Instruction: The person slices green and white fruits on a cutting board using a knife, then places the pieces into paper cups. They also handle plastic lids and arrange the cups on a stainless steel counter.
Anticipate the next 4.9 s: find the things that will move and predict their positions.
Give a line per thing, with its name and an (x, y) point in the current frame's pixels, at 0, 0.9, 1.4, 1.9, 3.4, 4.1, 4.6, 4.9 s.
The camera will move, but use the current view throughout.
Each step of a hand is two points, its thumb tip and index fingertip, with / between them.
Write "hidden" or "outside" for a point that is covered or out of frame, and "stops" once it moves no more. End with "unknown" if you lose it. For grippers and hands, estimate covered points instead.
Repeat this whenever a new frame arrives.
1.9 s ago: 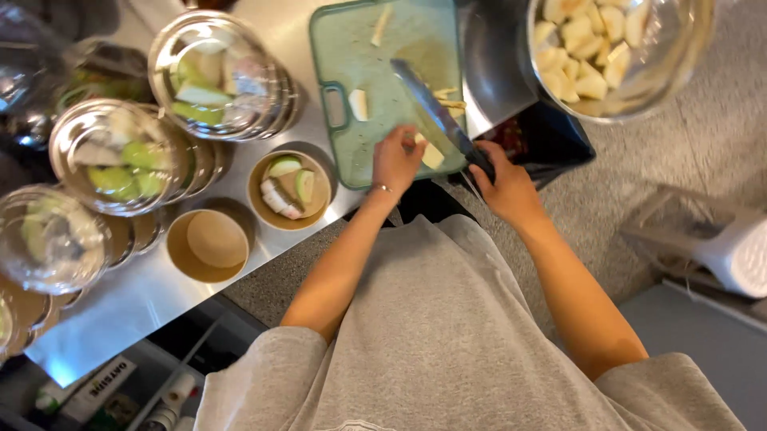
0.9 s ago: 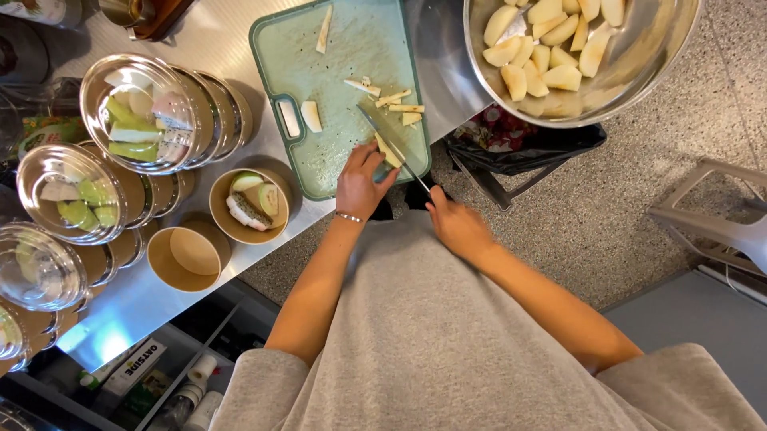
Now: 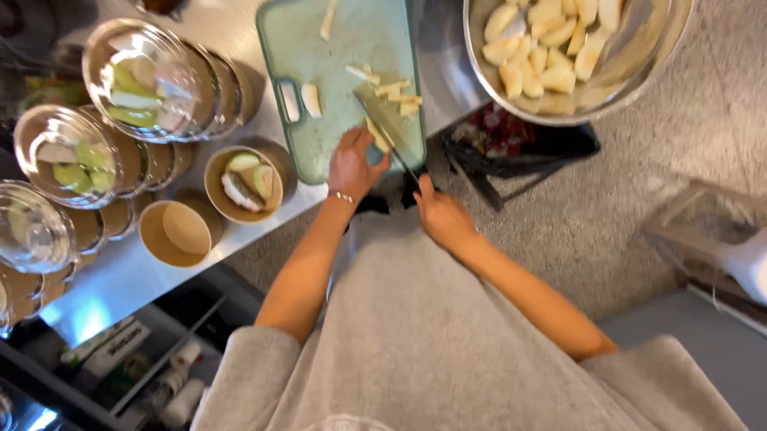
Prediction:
kitchen knife with black handle: (391, 145) (426, 128) (444, 116) (430, 117) (390, 126) (401, 128) (377, 86) (365, 91)
green-skinned fruit wedge: (376, 135) (379, 144) (405, 122) (397, 129) (394, 146) (385, 136) (245, 184) (257, 167)
left hand: (385, 163)/(373, 147) (387, 153)/(377, 123) (405, 140)/(406, 114) (401, 140)/(395, 120) (399, 149)/(392, 138) (385, 147)/(373, 137) (253, 182)/(240, 179) (266, 168)/(254, 160)
right hand: (415, 206)/(424, 193) (451, 190)/(458, 182) (470, 176)/(477, 169) (460, 171)/(467, 163) (424, 175)/(433, 165) (430, 180)/(438, 170) (416, 137)/(421, 129) (402, 144)/(405, 132)

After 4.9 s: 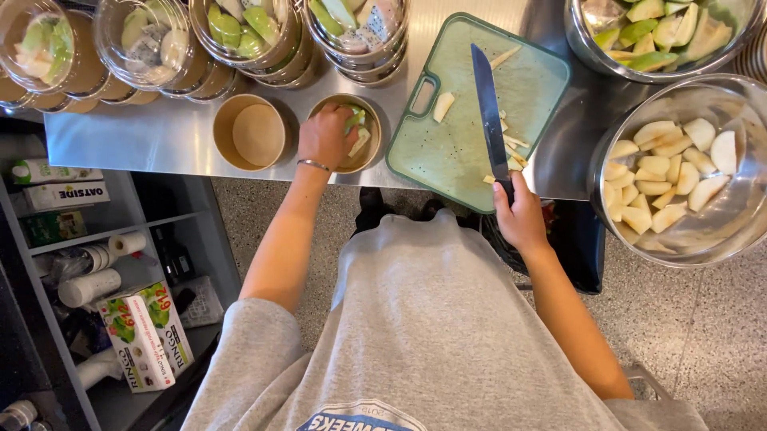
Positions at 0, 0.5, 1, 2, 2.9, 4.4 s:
kitchen knife with black handle: (493, 125) (520, 127) (538, 133) outside (486, 186) (480, 150)
green-skinned fruit wedge: hidden hidden hidden hidden (456, 171) (469, 159)
left hand: (357, 130)/(352, 117) (342, 120)/(335, 104) (418, 209)/(425, 194) (640, 41)/(621, 32) (454, 182)/(454, 162) (465, 166)/(468, 151)
right hand: (494, 185)/(499, 177) (505, 195)/(516, 185) (513, 193)/(529, 181) (713, 249)/(735, 241) (513, 230)/(522, 217) (486, 207)/(495, 197)

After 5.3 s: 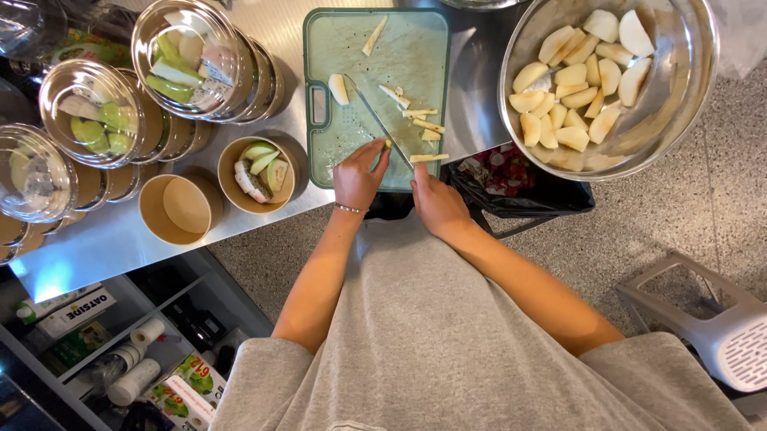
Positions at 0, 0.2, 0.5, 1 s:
kitchen knife with black handle: (387, 133) (397, 145) (396, 141) (399, 103)
green-skinned fruit wedge: (386, 144) (385, 139) (370, 148) (238, 178)
left hand: (386, 147)/(382, 137) (388, 146)/(381, 136) (366, 152)/(359, 139) (246, 169)/(237, 157)
right hand: (412, 182)/(419, 170) (421, 192)/(426, 180) (418, 183)/(426, 172) (421, 157)/(429, 147)

